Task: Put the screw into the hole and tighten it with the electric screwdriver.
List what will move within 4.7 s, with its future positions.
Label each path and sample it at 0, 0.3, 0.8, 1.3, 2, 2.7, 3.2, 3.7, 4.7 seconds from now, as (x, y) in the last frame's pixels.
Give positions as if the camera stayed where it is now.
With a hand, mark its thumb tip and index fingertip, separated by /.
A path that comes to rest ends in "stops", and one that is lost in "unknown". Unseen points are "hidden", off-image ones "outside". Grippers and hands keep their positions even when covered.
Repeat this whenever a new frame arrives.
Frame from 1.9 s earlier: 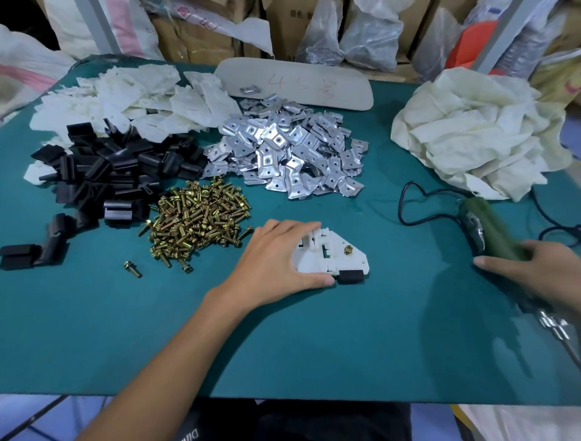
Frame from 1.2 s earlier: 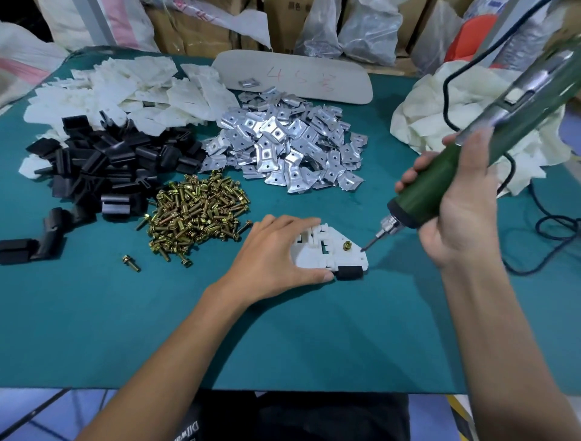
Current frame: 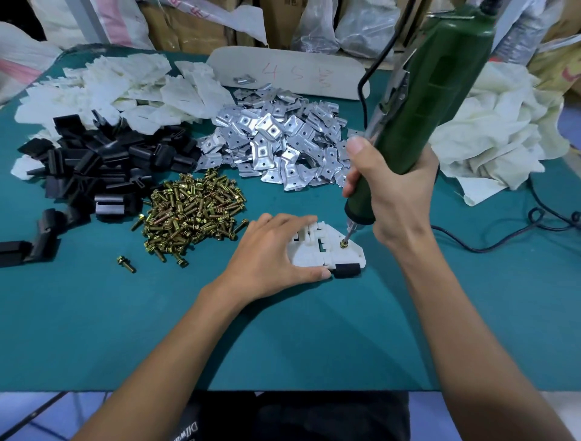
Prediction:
green electric screwdriver: (422, 109) (420, 107) (422, 107) (423, 107) (430, 107) (455, 97) (487, 97) (468, 98) (424, 105)
left hand: (331, 271)/(315, 215) (329, 270)/(314, 213) (331, 271)/(314, 214) (331, 272)/(314, 212) (331, 270)/(314, 213) (329, 266)/(340, 210) (332, 276)/(328, 227) (339, 258)/(315, 216) (332, 254)/(311, 217)
right hand: (349, 139)/(364, 154) (347, 131)/(364, 146) (355, 131)/(367, 147) (357, 132)/(369, 147) (363, 129)/(372, 144) (383, 115)/(393, 132) (418, 106)/(420, 125) (388, 115)/(395, 135) (351, 128)/(365, 141)

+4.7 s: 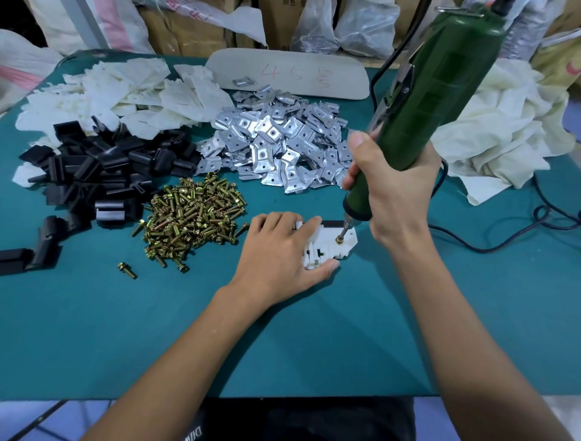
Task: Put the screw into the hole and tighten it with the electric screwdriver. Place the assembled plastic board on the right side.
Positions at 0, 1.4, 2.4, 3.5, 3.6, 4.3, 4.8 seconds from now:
green electric screwdriver: (425, 107) (424, 107) (433, 106) (461, 237) stops
assembled white plastic board with screws: (318, 246) (312, 247) (312, 248) (447, 207) (528, 190) (522, 161) (544, 184)
left hand: (334, 258)/(312, 221) (333, 257)/(312, 220) (334, 257)/(311, 219) (318, 203)/(346, 210) (328, 203)/(355, 206) (332, 231)/(332, 232) (333, 240)/(335, 238)
right hand: (351, 131)/(366, 144) (355, 131)/(370, 142) (382, 113)/(395, 124) (335, 228)/(343, 201) (383, 215)/(395, 184) (500, 147)/(513, 133) (520, 180)/(524, 170)

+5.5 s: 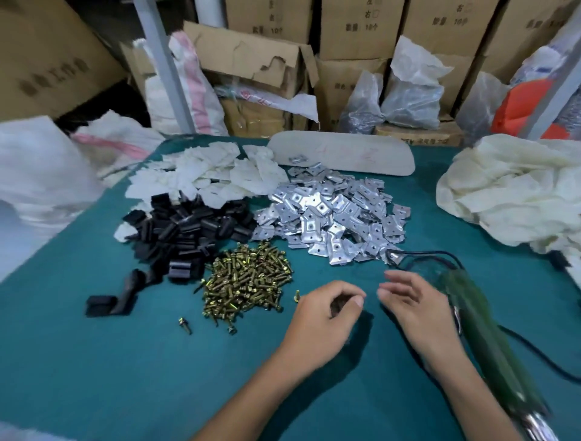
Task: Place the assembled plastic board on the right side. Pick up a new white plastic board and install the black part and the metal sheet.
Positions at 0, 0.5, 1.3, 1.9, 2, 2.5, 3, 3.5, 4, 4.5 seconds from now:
white plastic board: hidden (258, 175) (291, 207) (342, 264) (353, 288) (358, 317) (344, 343) stops
black plastic clip: hidden hidden hidden hidden hidden hidden hidden (243, 202) (307, 221) (376, 274)
left hand: (358, 298)/(366, 301) (249, 195)/(254, 184) (269, 162)/(276, 169) (354, 241)/(356, 236) (357, 302)/(360, 285) (345, 366)/(371, 361) (274, 233)/(279, 229) (234, 210)/(243, 201) (315, 226)/(315, 217) (244, 228)/(257, 214)
right hand: (380, 294)/(385, 278) (422, 291)/(420, 279) (387, 285)/(384, 280) (370, 274)/(340, 282) (373, 266)/(354, 262) (361, 280)/(367, 260) (354, 291)/(357, 287) (358, 290)/(358, 289) (370, 268)/(368, 264) (384, 274)/(376, 269)

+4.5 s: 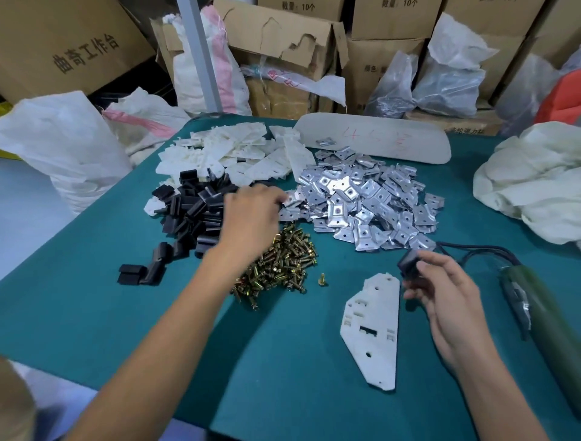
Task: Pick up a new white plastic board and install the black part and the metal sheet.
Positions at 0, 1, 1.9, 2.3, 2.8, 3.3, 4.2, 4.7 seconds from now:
white plastic board: (371, 329) (371, 329) (372, 318) (374, 312) (375, 315) (349, 289) (339, 279) (341, 281)
black plastic clip: (409, 264) (424, 266) (421, 270) (399, 279) (389, 278) (360, 244) (341, 237) (345, 242)
black plastic clip: hidden (357, 263) (363, 265) (363, 265) (363, 265) (365, 276) (369, 292) (362, 310)
left hand: (275, 208)/(288, 195) (349, 263)/(337, 248) (392, 301)/(373, 254) (384, 286)/(377, 253) (389, 291)/(375, 252) (358, 263)/(357, 235) (348, 253)/(318, 225) (349, 258)/(319, 225)
right hand: (418, 265)/(410, 259) (433, 268)/(422, 256) (423, 268)/(420, 260) (401, 277)/(391, 265) (394, 274)/(400, 267) (388, 262)/(380, 253) (370, 295)/(359, 283) (365, 310)/(369, 296)

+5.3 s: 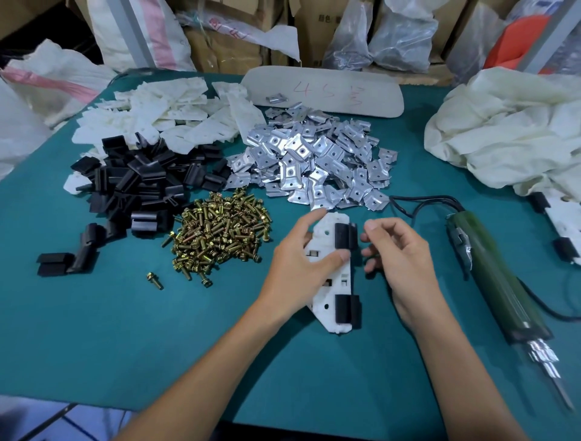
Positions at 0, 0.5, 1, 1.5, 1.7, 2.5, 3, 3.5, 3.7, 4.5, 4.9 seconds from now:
black plastic clip: (345, 236) (353, 243) (353, 243) (353, 243) (362, 248) (354, 240) (355, 236) (354, 235) (359, 235) (362, 227) (361, 228)
small silver metal sheet: hidden (323, 197) (312, 227) (313, 226) (307, 222) (335, 236) (333, 237) (333, 237) (337, 239) (343, 227) (340, 228)
left hand: (345, 252)/(327, 212) (323, 204)/(328, 168) (294, 207)/(297, 182) (325, 233)/(310, 186) (314, 229)/(301, 186) (330, 248)/(341, 186) (326, 249)/(341, 189) (325, 251)/(336, 191) (327, 253)/(335, 197) (335, 235)/(333, 251) (328, 232)/(318, 258)
right hand: (367, 224)/(365, 232) (376, 222)/(372, 227) (376, 221)/(370, 225) (373, 225)/(367, 228) (377, 228)/(372, 231) (364, 238)/(355, 230) (348, 239)/(352, 227) (346, 239)/(349, 226) (348, 242)/(356, 228) (355, 232)/(363, 219) (353, 231)/(364, 223)

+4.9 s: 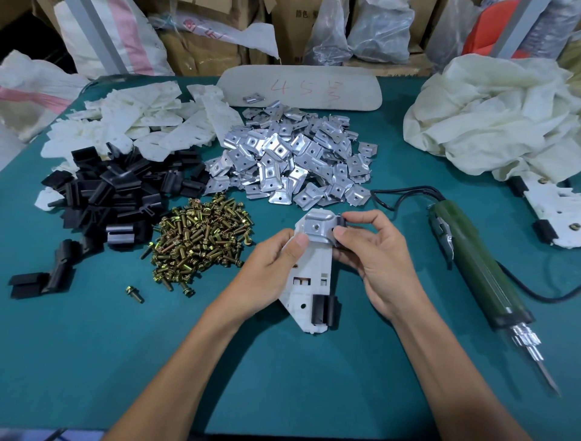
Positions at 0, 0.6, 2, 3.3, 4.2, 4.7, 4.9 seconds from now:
white plastic board: (308, 275) (308, 276) (309, 274) (294, 279) (312, 272) stops
black plastic clip: (340, 225) (337, 227) (333, 224) (326, 230) (337, 227) (335, 235) (335, 235)
black plastic clip: (325, 310) (325, 311) (331, 307) (307, 311) (331, 303) (335, 295) (335, 295)
small silver metal sheet: (320, 227) (318, 231) (311, 228) (305, 229) (318, 227) (315, 231) (315, 231)
left hand: (307, 232)/(300, 259) (313, 236)/(316, 244) (317, 234)/(326, 221) (301, 239)/(321, 246) (307, 225)/(305, 239) (261, 187)/(280, 164) (253, 184)/(280, 167)
right hand: (334, 229)/(344, 220) (333, 232)/(341, 223) (328, 230)/(335, 218) (326, 253)/(323, 210) (336, 244)/(333, 210) (344, 231)/(345, 202) (347, 230)/(345, 204)

